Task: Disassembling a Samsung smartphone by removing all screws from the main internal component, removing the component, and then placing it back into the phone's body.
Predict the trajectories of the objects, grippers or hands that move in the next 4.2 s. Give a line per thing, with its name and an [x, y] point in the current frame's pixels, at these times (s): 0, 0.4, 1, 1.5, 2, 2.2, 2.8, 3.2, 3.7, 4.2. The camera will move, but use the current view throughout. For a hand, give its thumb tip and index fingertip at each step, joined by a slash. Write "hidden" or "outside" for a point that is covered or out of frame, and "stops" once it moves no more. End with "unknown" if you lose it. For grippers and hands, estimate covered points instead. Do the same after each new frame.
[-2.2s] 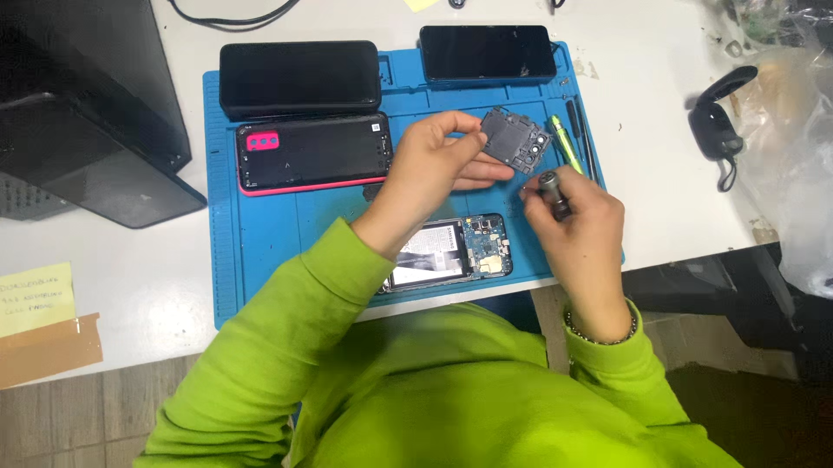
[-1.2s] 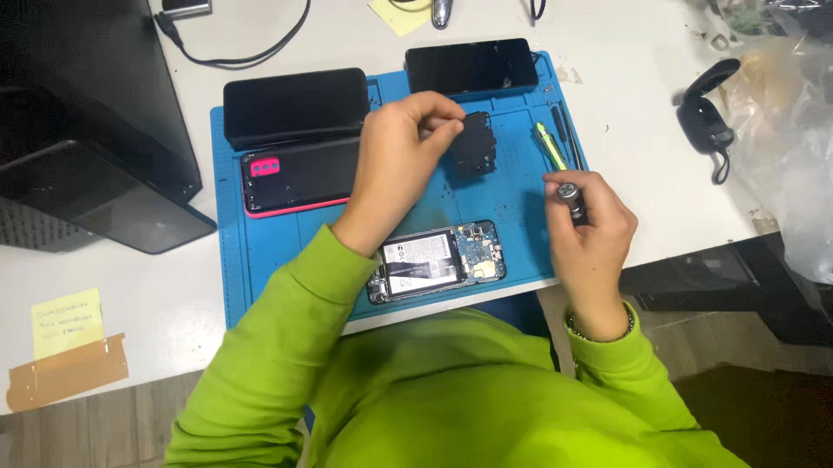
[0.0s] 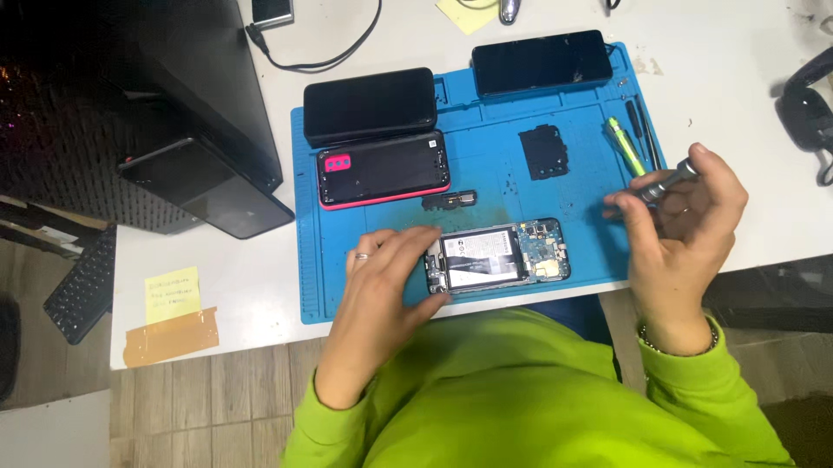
small black speaker module: [449, 200] [449, 200] [439, 236] [431, 269] stops
left hand: [447, 300]/[439, 232] [447, 299]/[435, 232] [439, 199]/[459, 207] [423, 249]/[431, 241] [428, 244]/[439, 235] [427, 246]/[441, 236] [431, 247]/[439, 236] [430, 248]/[435, 231] [446, 297]/[440, 243] [444, 294]/[437, 242]
right hand: [626, 193]/[695, 154] [621, 196]/[690, 155] [623, 195]/[691, 154] [620, 194]/[685, 157] [622, 193]/[683, 160] stops

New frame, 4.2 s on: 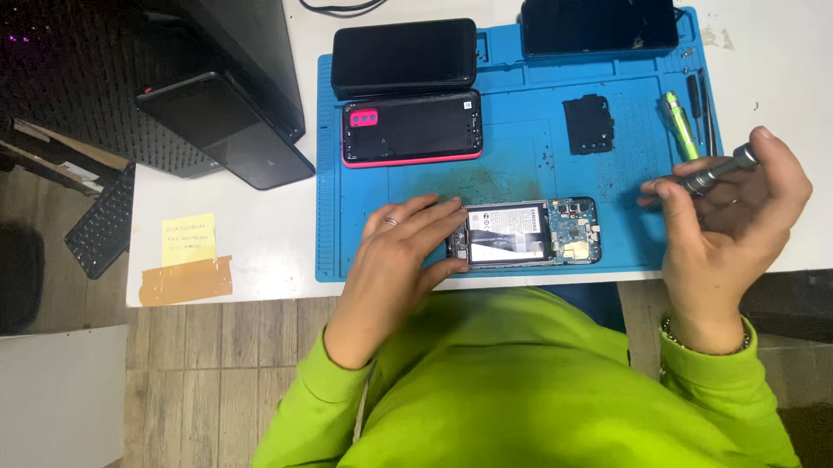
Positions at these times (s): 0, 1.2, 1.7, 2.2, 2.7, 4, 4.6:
silver precision screwdriver: [707, 178] [672, 187] [597, 164] [599, 171] [741, 218] [716, 181] [704, 182]
left hand: [467, 267]/[465, 212] [459, 293]/[468, 271] [453, 268]/[449, 268] [433, 184]/[433, 179] [441, 182]/[441, 181] [432, 235]/[433, 236] [450, 261]/[449, 258]
right hand: [670, 179]/[754, 139] [648, 201]/[712, 153] [574, 191]/[636, 122] [578, 195]/[646, 129] [703, 223]/outside [699, 185]/[783, 164] [688, 180]/[763, 159]

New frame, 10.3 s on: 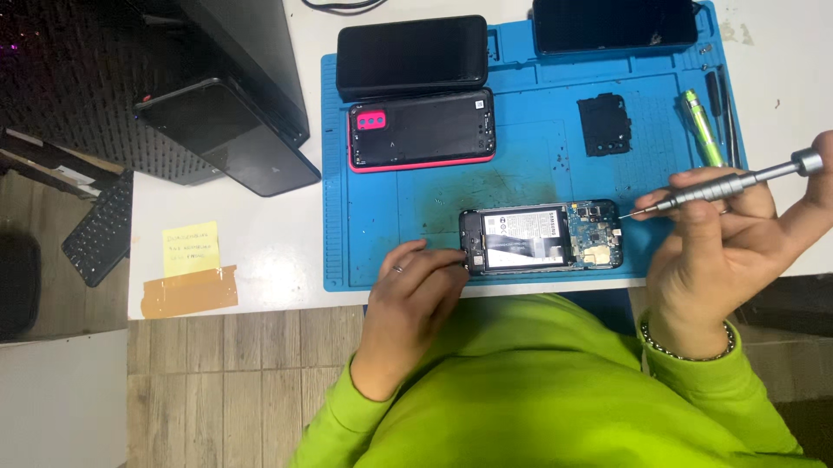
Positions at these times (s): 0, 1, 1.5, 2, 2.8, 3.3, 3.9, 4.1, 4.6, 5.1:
silver precision screwdriver: [724, 187] [492, 227] [483, 234] [478, 242] [471, 252] [473, 257] [473, 259] [482, 251] [482, 250] [555, 207]
left hand: [460, 278]/[462, 278] [457, 277]/[455, 271] [457, 275]/[454, 252] [457, 274]/[456, 251] [454, 275]/[455, 260] [439, 273]/[457, 268] [435, 272]/[457, 267] [433, 272]/[458, 262] [433, 274]/[460, 262] [436, 246]/[449, 222]
right hand: [693, 191]/[830, 155] [480, 258]/[512, 181] [475, 263]/[498, 189] [479, 266]/[482, 207] [466, 268]/[459, 226] [470, 270]/[461, 230] [467, 271]/[469, 233] [471, 270]/[488, 223] [480, 267]/[494, 218] [545, 229]/[598, 158]

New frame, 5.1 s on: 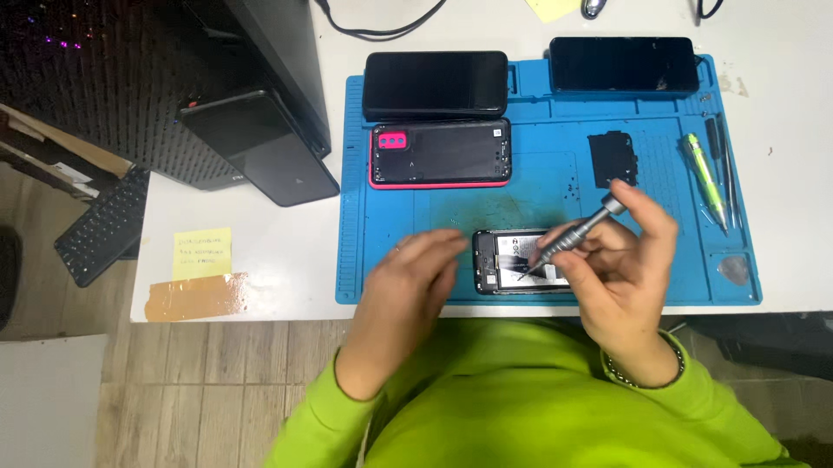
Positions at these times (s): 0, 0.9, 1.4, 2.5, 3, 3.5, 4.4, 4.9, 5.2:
silver precision screwdriver: [571, 235] [585, 241] [585, 241] [584, 242] [581, 241] [580, 241] [530, 230] [500, 229] [498, 230]
left hand: [451, 266]/[465, 243] [436, 212]/[437, 219] [460, 215]/[460, 211] [468, 268]/[477, 271] [476, 268]/[476, 266] [473, 281]/[483, 268] [487, 298]/[478, 248] [482, 293]/[473, 248] [481, 293]/[472, 248]
right hand: [560, 255]/[614, 193] [571, 262]/[625, 197] [571, 262]/[626, 196] [567, 263]/[621, 195] [563, 262]/[618, 193] [564, 261]/[619, 192] [517, 253]/[554, 184] [490, 251]/[515, 186] [489, 253]/[513, 190]

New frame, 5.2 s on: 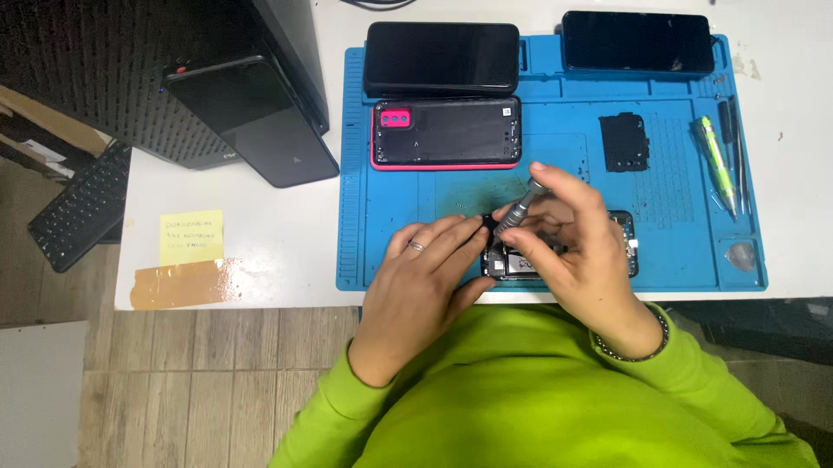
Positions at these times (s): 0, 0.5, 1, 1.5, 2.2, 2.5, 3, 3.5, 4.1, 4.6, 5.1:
silver precision screwdriver: [515, 213] [508, 224] [514, 226] [510, 223] [504, 231] [512, 233] [614, 208] [632, 214] [627, 216] stops
left hand: [495, 279]/[485, 232] [495, 280]/[485, 233] [495, 280]/[485, 233] [495, 279]/[488, 233] [495, 280]/[485, 236] [489, 283]/[489, 236] [454, 209]/[456, 197] [456, 202]/[456, 202] [504, 250]/[508, 249] [509, 254]/[512, 247] [502, 260]/[509, 247]
right hand: [504, 237]/[534, 170] [515, 240]/[512, 190] [497, 248]/[533, 199] [513, 243]/[520, 192] [501, 250]/[511, 199] [492, 252]/[516, 205] [595, 226]/[675, 163] [611, 234]/[682, 176] [606, 238]/[677, 177] stops

